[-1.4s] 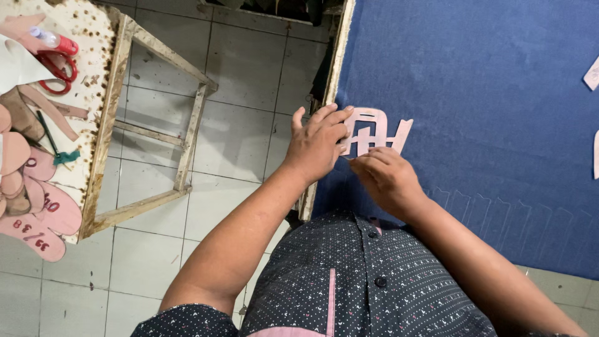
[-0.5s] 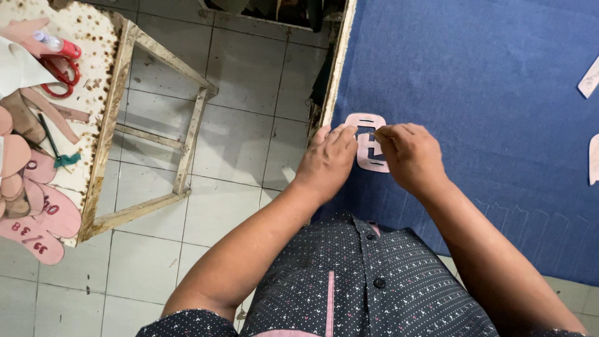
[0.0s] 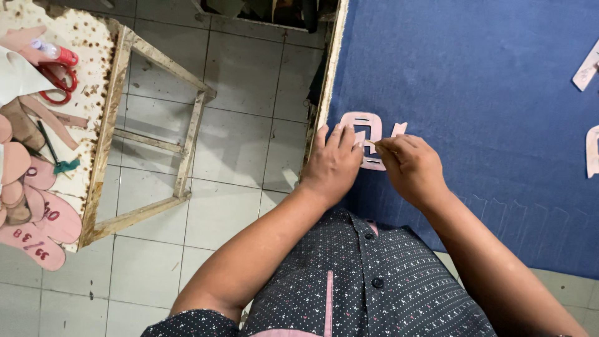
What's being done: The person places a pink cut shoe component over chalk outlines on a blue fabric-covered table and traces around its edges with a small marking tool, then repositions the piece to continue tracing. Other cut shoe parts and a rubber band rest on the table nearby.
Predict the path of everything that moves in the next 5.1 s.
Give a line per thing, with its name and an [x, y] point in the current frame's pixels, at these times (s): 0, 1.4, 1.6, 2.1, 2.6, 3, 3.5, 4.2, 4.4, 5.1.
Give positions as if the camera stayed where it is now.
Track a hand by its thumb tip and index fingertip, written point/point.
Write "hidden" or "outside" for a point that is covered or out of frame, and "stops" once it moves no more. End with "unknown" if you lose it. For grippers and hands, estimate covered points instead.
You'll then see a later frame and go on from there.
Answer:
pink interlocking-loop shoe template: [367, 141] [368, 142] [369, 141] [369, 141] [369, 141] [367, 141] [369, 141] [366, 142] [368, 142] [383, 142]
thin marking tool: [370, 142] [398, 135] [407, 123] [414, 125] [375, 172] [359, 146] [374, 161] [365, 120] [383, 112] hidden
left hand: [357, 153]/[358, 142] [358, 162]/[378, 143] [360, 163]/[379, 142] [360, 161]/[380, 142] [359, 164]/[361, 144] [337, 148]/[357, 129] [360, 165]/[360, 142] [358, 161]/[358, 144] [358, 162]/[358, 143] [358, 163]/[348, 128]
right hand: [379, 150]/[380, 146] [406, 133]/[410, 131] [411, 123]/[414, 120] [421, 130]/[422, 128] [379, 183]/[379, 176] [366, 150]/[366, 148] [385, 171]/[382, 165] [374, 124]/[376, 120] [386, 115]/[387, 112] [399, 132]/[412, 119]

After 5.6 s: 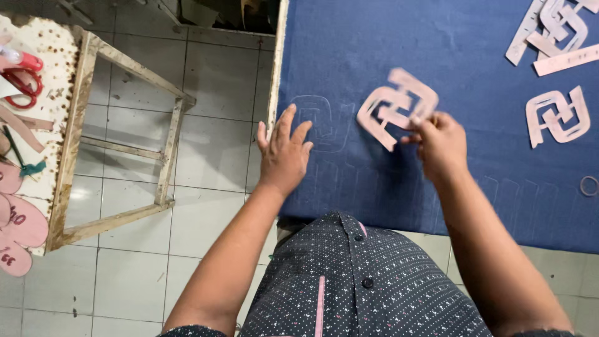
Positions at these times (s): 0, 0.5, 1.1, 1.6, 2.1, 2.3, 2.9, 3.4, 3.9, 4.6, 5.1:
pink interlocking-loop shoe template: [398, 109] [396, 126] [384, 131] stops
thin marking tool: hidden hidden hidden hidden hidden hidden hidden [416, 114] [354, 149] [400, 109] [408, 128]
left hand: [310, 144]/[307, 123] [351, 156]/[360, 137] [348, 157]/[350, 146] [349, 155]/[351, 145] [349, 155]/[351, 146] [349, 154]/[350, 145] [349, 158]/[350, 153] [381, 148]/[367, 133] [381, 168]/[380, 151] [384, 146]/[366, 133] [372, 152]/[369, 149]
right hand: [414, 118]/[412, 123] [412, 155]/[429, 132] [408, 162]/[416, 135] [408, 162]/[416, 136] [408, 162]/[415, 137] [408, 163]/[415, 137] [408, 163]/[415, 136] [420, 125]/[415, 117] [355, 142]/[357, 139] [403, 111]/[405, 112] [416, 126]/[416, 123]

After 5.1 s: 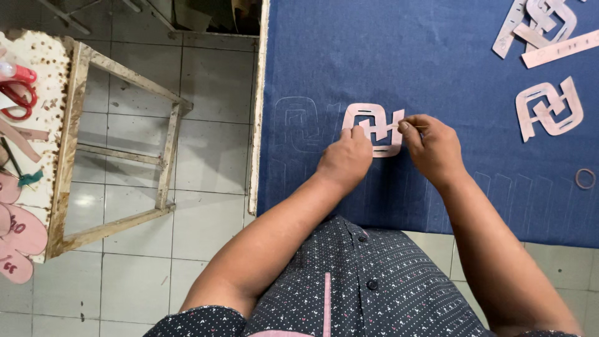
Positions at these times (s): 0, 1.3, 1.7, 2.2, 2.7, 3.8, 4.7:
thin marking tool: [395, 125] [379, 132] [380, 125] [358, 120] [357, 147] [368, 128] [372, 118]
left hand: [361, 151]/[358, 148] [346, 140]/[345, 133] [341, 141]/[344, 137] [341, 139]/[344, 138] [343, 140]/[345, 137] [347, 141]/[346, 134] [346, 142]/[361, 135]
right hand: [402, 123]/[403, 121] [385, 130]/[387, 127] [385, 122]/[387, 121] [361, 123]/[362, 119] [359, 152]/[361, 148] [369, 131]/[370, 126] [375, 119]/[377, 116]

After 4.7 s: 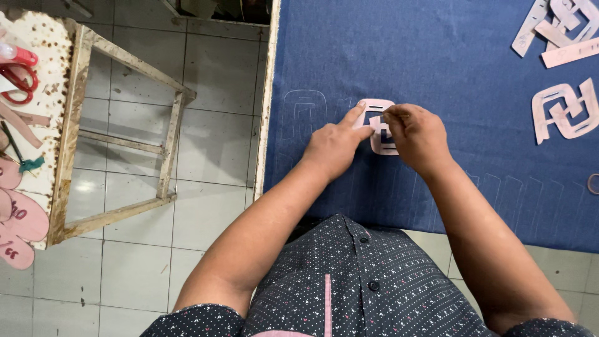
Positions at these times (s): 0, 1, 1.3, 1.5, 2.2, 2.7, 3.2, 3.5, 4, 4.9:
thin marking tool: [384, 114] [391, 131] [387, 141] [400, 142] [410, 111] [422, 109] [395, 155] [376, 134] [391, 148] [377, 106]
left hand: [355, 138]/[371, 131] [377, 146]/[372, 133] [375, 146]/[369, 133] [377, 146]/[372, 132] [377, 146]/[384, 123] [376, 148]/[383, 124] [371, 143]/[374, 123] [360, 132]/[371, 120] [376, 147]/[369, 125] [372, 149]/[370, 127]
right hand: [387, 115]/[389, 112] [398, 138]/[396, 132] [394, 144]/[393, 139] [404, 143]/[407, 139] [416, 110]/[417, 107] [427, 110]/[427, 107] [398, 161]/[399, 158] [380, 142]/[380, 139] [399, 148]/[402, 146] [385, 109]/[384, 104]

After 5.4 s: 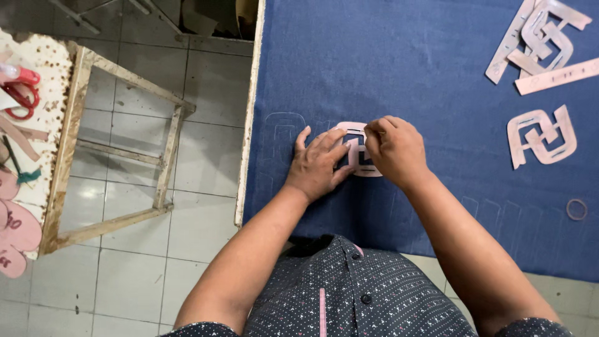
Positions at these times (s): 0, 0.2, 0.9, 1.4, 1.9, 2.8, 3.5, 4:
pink interlocking-loop shoe template: [360, 150] [359, 149] [438, 158] [427, 157] stops
thin marking tool: [362, 130] [355, 120] hidden hidden hidden hidden hidden hidden
left hand: [350, 169]/[348, 148] [351, 169]/[343, 137] [347, 162]/[336, 134] [391, 181]/[389, 160] [391, 180]/[393, 166] [393, 179]/[393, 168] [393, 179]/[394, 167] [416, 178]/[414, 171]
right hand: [370, 131]/[371, 129] [362, 130]/[352, 113] [466, 171]/[464, 172] [455, 167]/[470, 153] [458, 164]/[466, 131] stops

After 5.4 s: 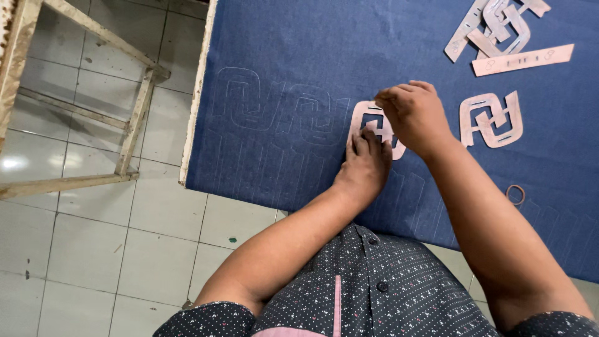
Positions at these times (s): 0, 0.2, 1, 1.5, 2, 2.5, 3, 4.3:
thin marking tool: [375, 100] [398, 108] [400, 145] [389, 144] [389, 128] [366, 117] [367, 145] [374, 121]
left hand: [379, 157]/[383, 138] [378, 157]/[382, 137] [366, 154]/[366, 147] [361, 146]/[363, 147] [353, 143]/[357, 129] [351, 141]/[351, 142] [349, 139]/[352, 139] [352, 139]/[365, 128]
right hand: [380, 100]/[378, 100] [400, 113]/[399, 111] [405, 147]/[406, 144] [393, 148]/[394, 145] [393, 130]/[397, 126] [369, 124]/[369, 121] [371, 150]/[370, 146] [378, 123]/[382, 120]

